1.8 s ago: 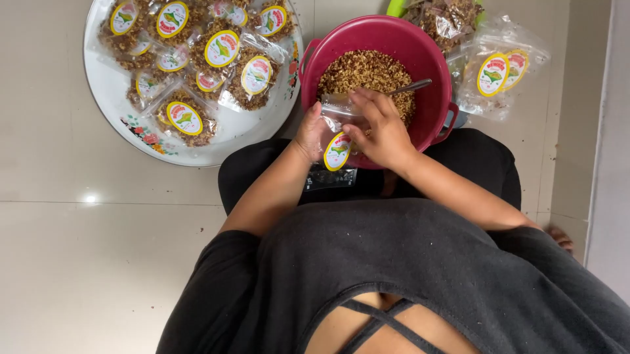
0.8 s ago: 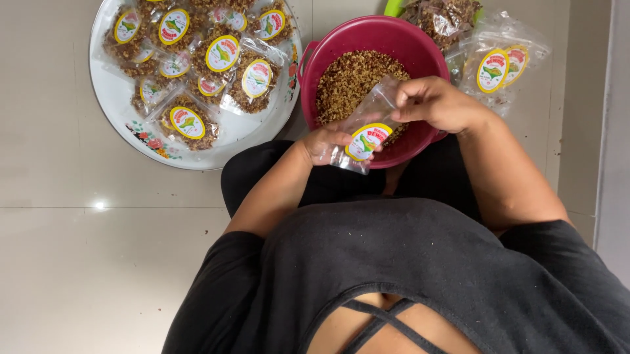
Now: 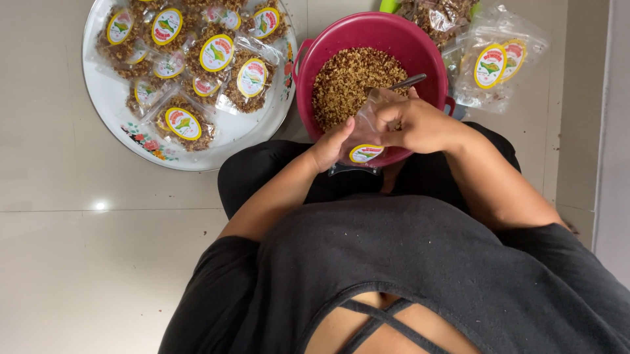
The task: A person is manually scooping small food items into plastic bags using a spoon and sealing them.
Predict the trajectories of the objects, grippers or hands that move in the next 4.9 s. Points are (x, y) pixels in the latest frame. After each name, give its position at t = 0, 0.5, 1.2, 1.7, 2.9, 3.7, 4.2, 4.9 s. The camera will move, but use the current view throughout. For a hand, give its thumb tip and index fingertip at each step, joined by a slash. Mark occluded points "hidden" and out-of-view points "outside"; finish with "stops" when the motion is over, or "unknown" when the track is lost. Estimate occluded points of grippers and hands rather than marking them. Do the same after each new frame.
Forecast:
clear zip bag with yellow oval label: (368, 133) (347, 121) stops
metal spoon: (400, 85) (394, 87) (399, 92) (392, 89) (411, 71) (373, 82) (377, 90) (406, 67)
left hand: (352, 118)/(384, 127) (318, 105)/(356, 113) (306, 100)/(354, 108) (308, 101)/(356, 113) (316, 99)/(359, 115) (311, 101)/(361, 115) (310, 102)/(357, 113) (314, 101)/(357, 111)
right hand: (378, 143)/(390, 142) (413, 69)/(431, 60) (421, 72)/(411, 80) (422, 74)/(412, 79) (451, 58)/(443, 64) (389, 74)/(380, 76) (400, 77)/(391, 81) (448, 54)/(434, 59)

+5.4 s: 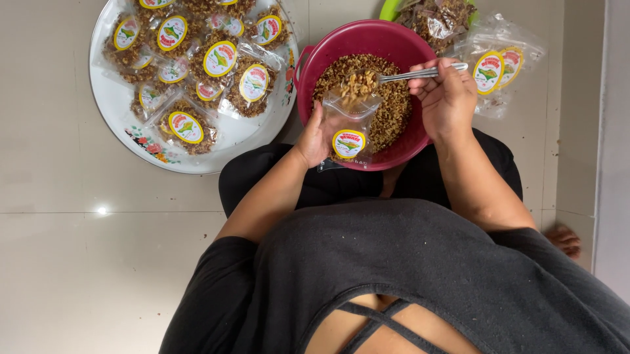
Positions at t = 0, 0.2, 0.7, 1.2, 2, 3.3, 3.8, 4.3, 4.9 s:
metal spoon: (406, 76) (405, 76) (416, 65) (397, 93) (403, 77) (403, 79) (405, 70) (380, 96) (395, 79)
left hand: (317, 104)/(358, 111) (316, 103)/(356, 111) (316, 103)/(352, 106) (310, 102)/(352, 110) (315, 103)/(351, 105) (317, 102)/(352, 105) (310, 103)/(352, 103) (302, 102)/(353, 108) (304, 103)/(353, 112)
right hand: (443, 61)/(429, 67) (444, 62)/(430, 67) (453, 56)/(445, 59) (413, 77)/(404, 83) (436, 64)/(425, 70) (441, 67)/(433, 74) (435, 66)/(423, 67) (404, 86)/(395, 89) (433, 67)/(423, 70)

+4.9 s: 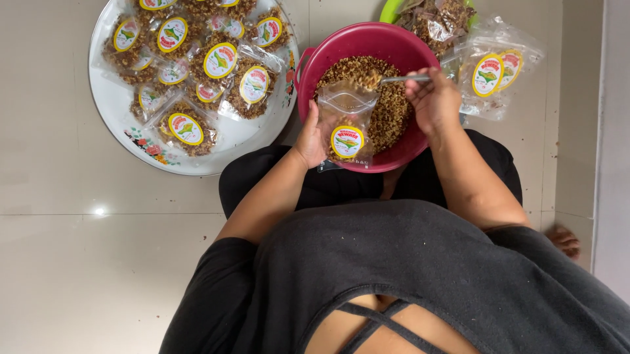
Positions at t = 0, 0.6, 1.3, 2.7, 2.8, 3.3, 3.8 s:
metal spoon: (396, 80) (409, 73) (409, 77) (381, 101) (384, 97) (411, 68) (410, 75)
left hand: (305, 103)/(353, 113) (315, 103)/(357, 117) (315, 104)/(358, 114) (313, 103)/(356, 112) (313, 103)/(355, 114) stops
right hand: (434, 69)/(423, 72) (451, 58)/(436, 64) (450, 61)/(428, 68) (404, 93)/(396, 95) (411, 84)/(402, 88) (459, 58)/(443, 61) (453, 60)/(435, 66)

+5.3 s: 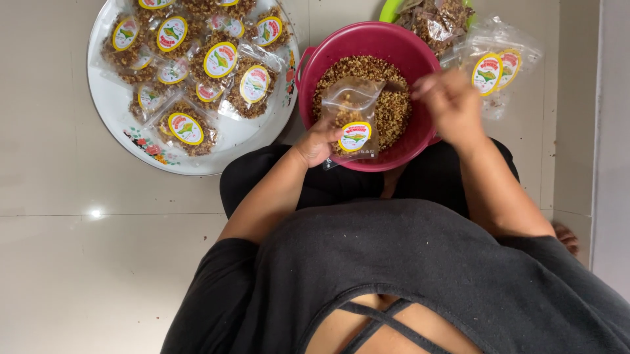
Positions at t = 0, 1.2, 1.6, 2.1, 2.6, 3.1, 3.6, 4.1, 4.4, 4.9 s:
clear zip bag with yellow oval label: (352, 119) (351, 121) (361, 133) (364, 135) (365, 140) (361, 144) (360, 144) (360, 143) (360, 141) (355, 139)
left hand: (345, 132)/(354, 108) (350, 131)/(351, 116) (361, 147)/(362, 122) (364, 152)/(365, 127) (366, 150)/(370, 134) (369, 128)/(365, 118) (367, 126)/(364, 119) (361, 119)/(360, 115) (354, 117)/(353, 114) (335, 113)/(339, 113)
right hand: (425, 82)/(420, 89) (375, 131)/(373, 135) (382, 122)/(385, 110) (382, 117)/(389, 115) (372, 124)/(377, 122) (367, 129)/(369, 124) (365, 128)/(369, 124) (367, 124)/(369, 123) (373, 119)/(378, 119) (378, 113)/(388, 116)

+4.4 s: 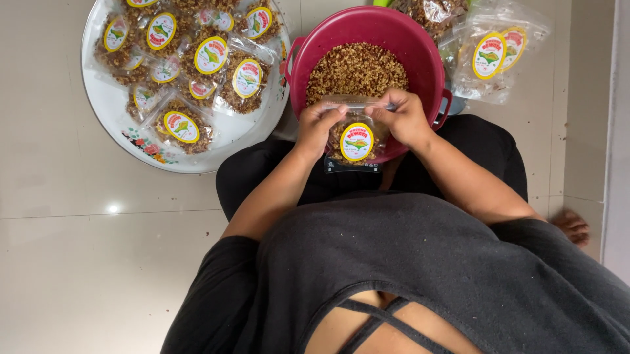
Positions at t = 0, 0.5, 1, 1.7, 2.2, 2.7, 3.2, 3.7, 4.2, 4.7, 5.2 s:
clear zip bag with yellow oval label: (355, 133) (351, 130) (348, 107) (357, 107) (353, 118) (356, 127) (357, 134) (358, 141) (354, 109) (350, 103) (354, 108)
left hand: (348, 108)/(347, 104) (329, 105)/(334, 104) (327, 101)/(331, 87) (354, 128)/(353, 118) (355, 127)/(357, 128) (355, 125)/(355, 116) (356, 119)/(353, 121) (358, 121)/(358, 116) (358, 141)/(350, 106) (354, 140)/(346, 105) (357, 127)/(352, 108)
right hand: (368, 109)/(374, 109) (373, 103)/(384, 105) (353, 143)/(352, 130) (356, 122)/(357, 121) (355, 124)/(355, 124) (354, 124)/(355, 127) (353, 121)/(357, 132) (354, 118)/(357, 126) (374, 92)/(360, 100) (355, 137)/(357, 131) (351, 126)/(353, 122)

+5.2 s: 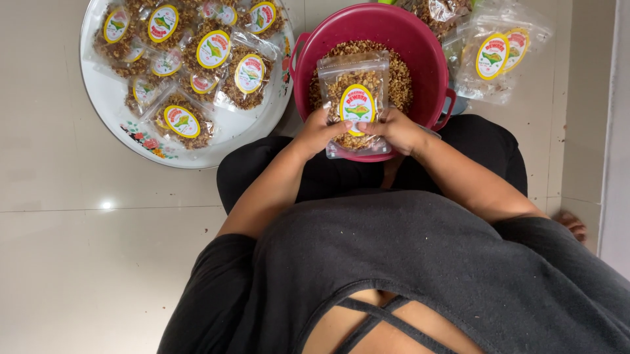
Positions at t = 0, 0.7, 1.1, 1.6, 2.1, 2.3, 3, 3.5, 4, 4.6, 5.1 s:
clear zip bag with yellow oval label: (355, 105) (355, 116) (357, 122) (360, 128) (359, 131) (357, 133) (358, 133) (357, 101) (354, 99) (357, 110) (355, 118)
left hand: (358, 125)/(353, 106) (359, 125)/(358, 118) (359, 125)/(356, 111) (363, 120)/(364, 119) (359, 111)/(357, 127) (360, 117)/(357, 120) (358, 114)/(359, 112) (355, 132)/(353, 108) (355, 136)/(350, 103) (358, 126)/(356, 107) (357, 119)/(357, 118)
right hand: (352, 123)/(354, 120) (355, 119)/(354, 119) (357, 123)/(357, 122) (356, 118)/(358, 117) (354, 112)/(358, 121) (354, 115)/(357, 126) (362, 109)/(360, 119) (364, 106)/(363, 113) (357, 122)/(360, 128) stops

